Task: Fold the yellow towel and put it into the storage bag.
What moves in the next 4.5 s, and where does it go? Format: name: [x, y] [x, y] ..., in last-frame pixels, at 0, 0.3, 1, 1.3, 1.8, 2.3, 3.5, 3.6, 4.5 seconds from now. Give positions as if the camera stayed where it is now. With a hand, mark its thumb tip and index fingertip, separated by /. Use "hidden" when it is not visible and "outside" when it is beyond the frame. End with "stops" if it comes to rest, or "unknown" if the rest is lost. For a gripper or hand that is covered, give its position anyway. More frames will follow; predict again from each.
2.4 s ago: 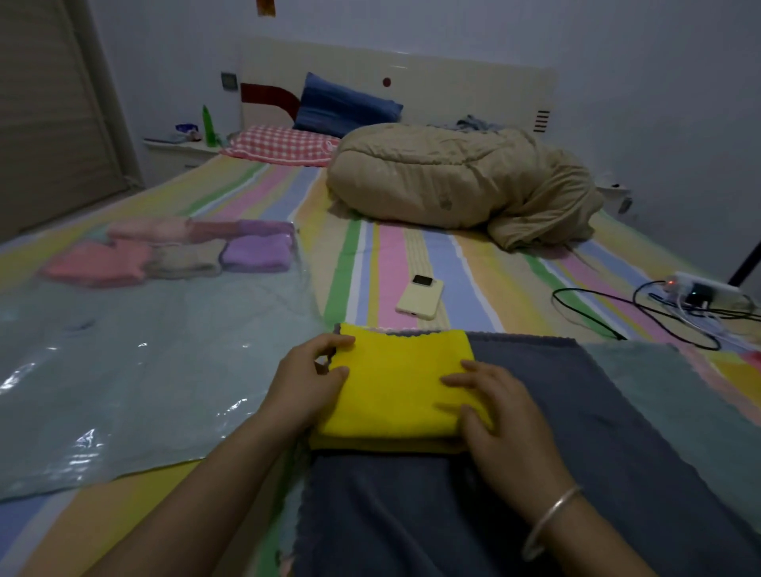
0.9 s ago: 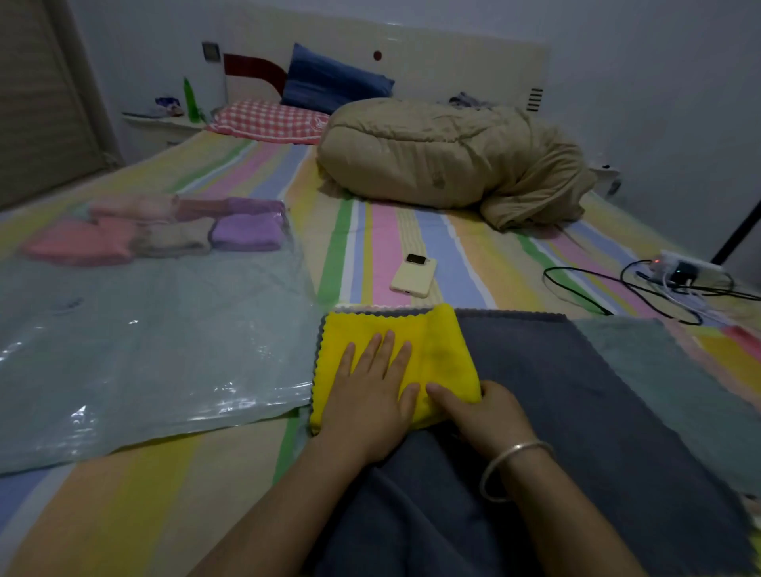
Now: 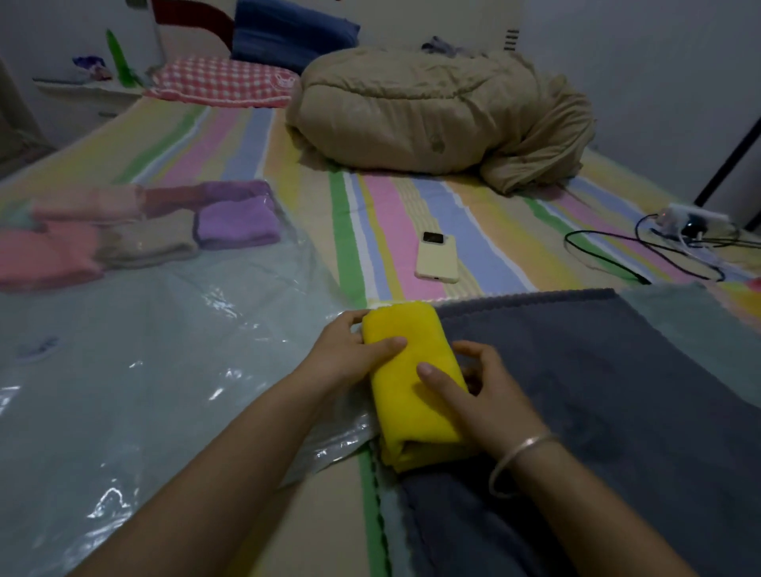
yellow towel: [416, 383] [450, 376] [466, 368] [468, 363] [147, 539] hidden hidden [171, 215] [178, 222]
clear plastic storage bag: [149, 357] [149, 357] [149, 357] [113, 371] [98, 358] [73, 530] [173, 340] [169, 341] [166, 346]
left hand: [402, 339]/[376, 314] [425, 329]/[394, 304] [332, 471]/[316, 418] [260, 485]/[254, 430] [120, 439]/[116, 447] outside [109, 268]/[104, 248] [107, 267]/[101, 248] [123, 283]/[108, 262]
right hand: [415, 365]/[446, 340] [450, 355]/[466, 327] [438, 409]/[476, 353] [463, 403]/[477, 354] [236, 573]/[175, 488] [136, 444]/[152, 408] unknown

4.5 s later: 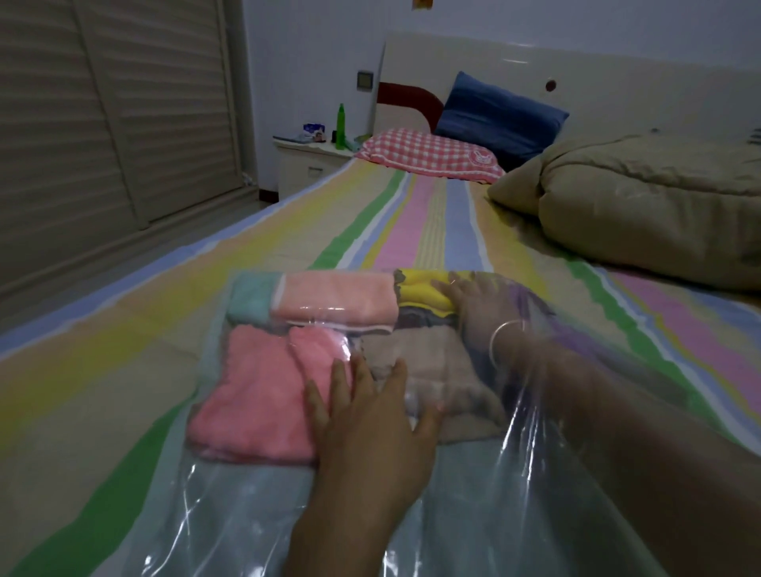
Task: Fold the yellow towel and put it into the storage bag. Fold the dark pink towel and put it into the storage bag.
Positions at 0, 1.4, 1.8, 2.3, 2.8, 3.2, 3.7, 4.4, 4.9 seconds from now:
yellow towel: [433, 294] [460, 273] stops
clear plastic storage bag: [410, 464] [401, 431] [414, 447] [385, 550] [386, 504] stops
left hand: [434, 389]/[399, 344] [382, 448]/[347, 394] [488, 479]/[446, 400] unknown
right hand: [448, 316]/[437, 276] [467, 359]/[475, 339] [464, 437]/[466, 387] unknown

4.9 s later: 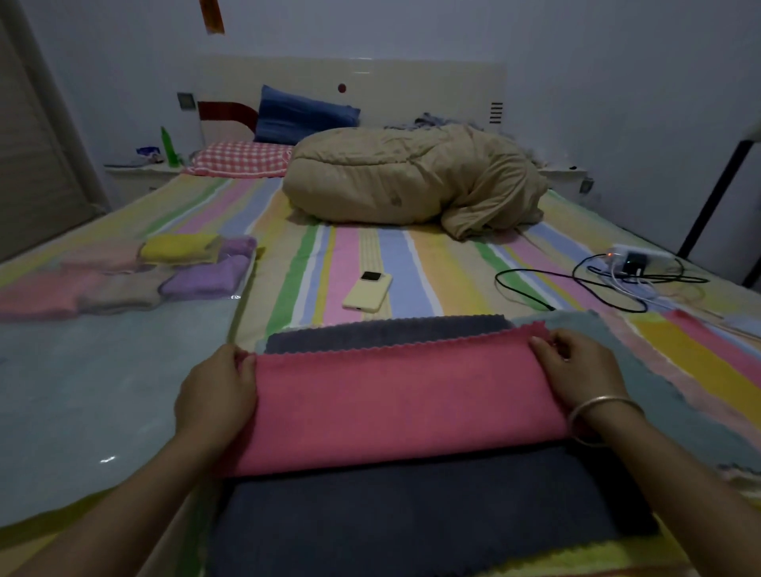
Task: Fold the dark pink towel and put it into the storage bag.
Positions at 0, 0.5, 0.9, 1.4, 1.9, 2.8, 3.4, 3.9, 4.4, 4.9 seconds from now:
dark pink towel with grey back: [398, 399] [391, 392] [391, 398] [344, 383] [316, 399] [336, 405] [269, 392] [252, 397] [321, 384] [266, 396]
left hand: [246, 353]/[243, 366] [255, 360]/[244, 357] [356, 418]/[350, 366] [272, 370]/[289, 370] [267, 387]/[285, 354] [333, 397]/[335, 354] [248, 337]/[260, 320] [209, 434]/[236, 425] [273, 447]/[298, 421] [241, 368]/[252, 359]
right hand: [532, 337]/[541, 356] [524, 353]/[537, 338] [506, 430]/[534, 386] [314, 452]/[301, 394] [378, 450]/[355, 400] [378, 379]/[409, 370] [273, 424]/[281, 373] [246, 445]/[245, 401] [382, 380]/[390, 369] [245, 456]/[242, 406]

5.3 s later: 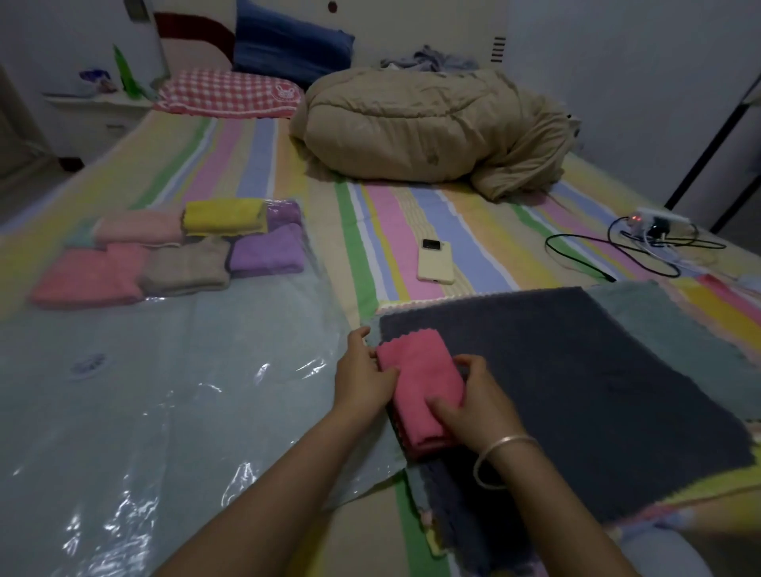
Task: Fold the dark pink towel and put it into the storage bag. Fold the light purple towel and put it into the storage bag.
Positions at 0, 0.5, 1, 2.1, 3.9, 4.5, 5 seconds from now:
dark pink towel with grey back: [421, 387] [455, 372] [459, 357] [210, 525] [108, 273] [97, 273] [97, 273]
clear plastic storage bag: [172, 369] [172, 369] [172, 369] [219, 355] [283, 318] [282, 335] [187, 357]
left hand: [395, 370]/[370, 328] [391, 382]/[397, 369] [339, 495]/[327, 443] [246, 416]/[243, 430] [24, 338]/[20, 361] [96, 371]/[71, 323] [413, 478]/[399, 421]
right hand: [433, 396]/[451, 359] [452, 384]/[471, 370] [458, 386]/[485, 354] [225, 549]/[250, 528] [81, 301]/[95, 270] [52, 433]/[107, 387] [503, 498]/[496, 482]

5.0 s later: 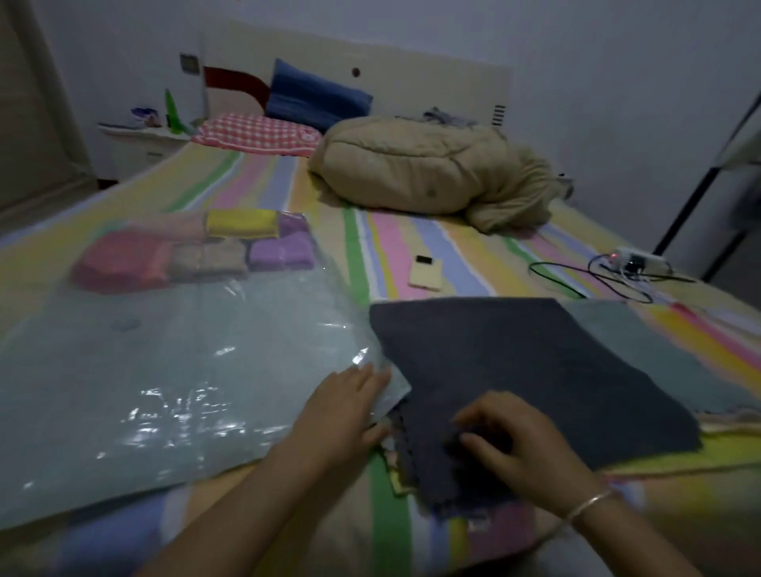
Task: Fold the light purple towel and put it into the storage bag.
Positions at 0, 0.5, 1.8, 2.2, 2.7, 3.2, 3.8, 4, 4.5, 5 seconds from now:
light purple towel with grey back: [523, 375] [536, 382] [506, 359] [520, 351] [482, 349] [481, 348] [489, 343] [463, 324] [436, 337] [435, 339]
left hand: [385, 426]/[378, 385] [461, 500]/[446, 448] [398, 323]/[399, 332] [385, 317]/[392, 324] [376, 297]/[373, 302] [376, 302]/[369, 289] [444, 330]/[467, 325] [406, 322]/[420, 320] [394, 326]/[407, 296] [405, 319]/[402, 287]
right hand: [461, 437]/[457, 426] [478, 508]/[472, 459] [646, 388]/[632, 357] [645, 363]/[647, 350] [584, 314]/[591, 323] [594, 333]/[611, 318] [570, 346]/[584, 323] [479, 339]/[473, 308] [481, 370]/[455, 348] [464, 350]/[486, 335]

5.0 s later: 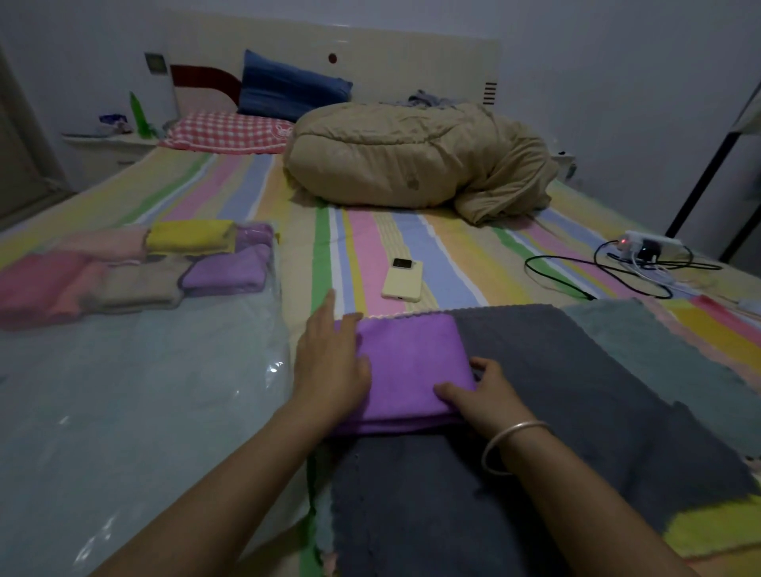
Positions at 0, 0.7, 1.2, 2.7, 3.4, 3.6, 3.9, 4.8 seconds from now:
light purple towel with grey back: [402, 371] [430, 363] [394, 370] [422, 429] [419, 421] [423, 419] [357, 426] [193, 507]
clear plastic storage bag: [137, 375] [137, 375] [137, 375] [137, 375] [137, 375] [137, 375] [128, 363] [162, 350]
left hand: [362, 349]/[358, 308] [425, 346]/[428, 335] [364, 340]/[360, 332] [394, 423]/[376, 397] [321, 482]/[326, 430] outside/[248, 477] [111, 569]/[123, 538] [117, 495]/[116, 507]
right hand: [437, 386]/[467, 361] [450, 376]/[450, 341] [346, 413]/[369, 392] [409, 480]/[397, 433] [383, 483]/[439, 419] [404, 484]/[441, 425] [375, 466]/[378, 419] outside/[218, 497]

